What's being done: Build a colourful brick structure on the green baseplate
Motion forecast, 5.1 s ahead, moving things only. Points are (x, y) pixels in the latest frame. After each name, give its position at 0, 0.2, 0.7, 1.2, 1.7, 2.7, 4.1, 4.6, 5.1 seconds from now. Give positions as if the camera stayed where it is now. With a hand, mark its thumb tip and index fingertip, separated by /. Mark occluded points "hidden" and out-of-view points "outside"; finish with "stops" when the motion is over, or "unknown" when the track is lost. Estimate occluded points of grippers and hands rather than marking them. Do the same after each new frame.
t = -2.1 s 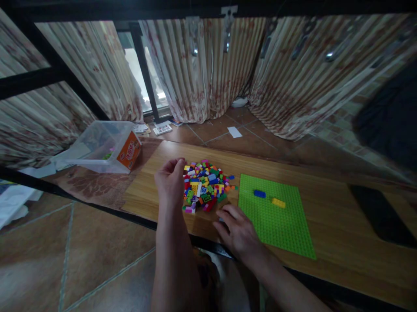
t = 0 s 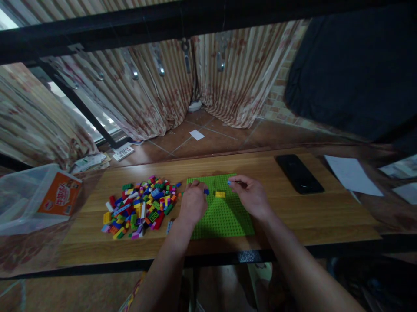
yellow rectangular brick: (220, 194) (220, 194) (212, 186) (199, 190) hidden hidden hidden hidden hidden
small light blue brick: (231, 183) (229, 185) (226, 188) (220, 196) (214, 194) stops
left hand: (201, 196)/(207, 192) (211, 197)/(214, 189) (211, 190)/(211, 186) (195, 192)/(199, 188) (196, 193)/(197, 196) (210, 194)/(204, 194) (211, 192)/(206, 197) stops
right hand: (230, 183)/(227, 182) (229, 185)/(227, 182) (229, 190)/(222, 185) (221, 200)/(215, 195) (216, 196)/(208, 185) (216, 197)/(206, 189) (283, 174)/(307, 169) stops

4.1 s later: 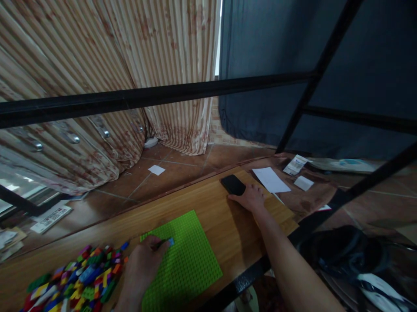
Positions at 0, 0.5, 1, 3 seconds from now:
left hand: (167, 241)/(164, 249) (167, 241)/(163, 248) (168, 242)/(164, 249) (160, 228)/(169, 230)
right hand: (230, 196)/(246, 185) (231, 197)/(246, 186) (231, 198)/(246, 186) (165, 257)/(158, 255)

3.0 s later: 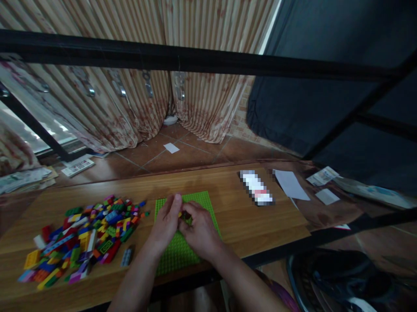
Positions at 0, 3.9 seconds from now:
yellow rectangular brick: (180, 214) (172, 204)
left hand: (180, 195)/(184, 200) (169, 198)/(175, 198)
right hand: (180, 221)/(174, 218) (189, 217)/(188, 203)

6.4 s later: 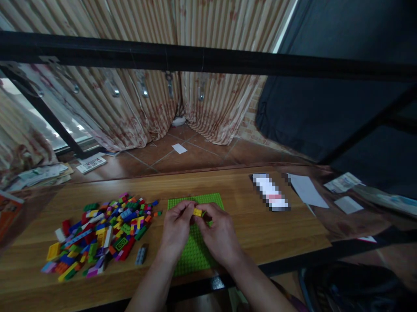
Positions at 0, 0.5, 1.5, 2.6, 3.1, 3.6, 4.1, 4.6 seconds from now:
left hand: (196, 206)/(199, 208) (197, 206)/(200, 207) (188, 217)/(195, 211) (208, 232)/(200, 214) (207, 231)/(200, 214) (208, 230)/(201, 214) (207, 232)/(201, 213) (193, 221)/(194, 216)
right hand: (198, 217)/(192, 212) (199, 217)/(191, 211) (206, 214)/(201, 212) (207, 215)/(200, 214) (207, 212)/(203, 210) (206, 212)/(202, 213) (206, 212)/(202, 212) (202, 216)/(199, 212)

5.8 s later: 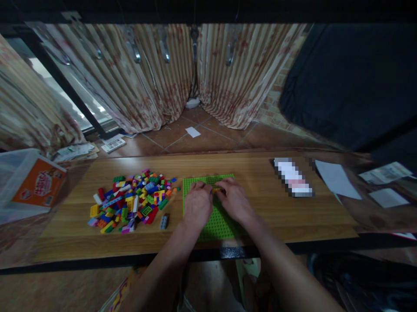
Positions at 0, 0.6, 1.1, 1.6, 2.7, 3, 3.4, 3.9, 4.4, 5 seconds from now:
left hand: (210, 194)/(211, 193) (210, 193)/(212, 193) (210, 194)/(212, 196) (205, 196)/(211, 193) (201, 194)/(208, 192) (201, 196)/(208, 194) (202, 195)/(208, 193) (204, 195)/(209, 195) stops

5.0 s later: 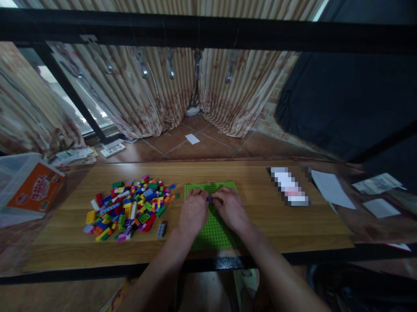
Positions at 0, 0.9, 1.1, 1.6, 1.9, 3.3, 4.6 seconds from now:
grey rectangular brick: (162, 230) (162, 230) (162, 230) (162, 230) hidden (201, 206) (202, 203)
left hand: (205, 201)/(208, 201) (211, 206)/(214, 199) (210, 207)/(214, 200) (190, 190)/(196, 184) (176, 181)/(179, 176) (194, 204)/(199, 197) (199, 206)/(200, 197)
right hand: (214, 199)/(210, 200) (221, 196)/(220, 196) (221, 196)/(219, 196) (224, 193)/(220, 191) (208, 200)/(204, 200) (204, 210)/(197, 204) (212, 204)/(205, 201)

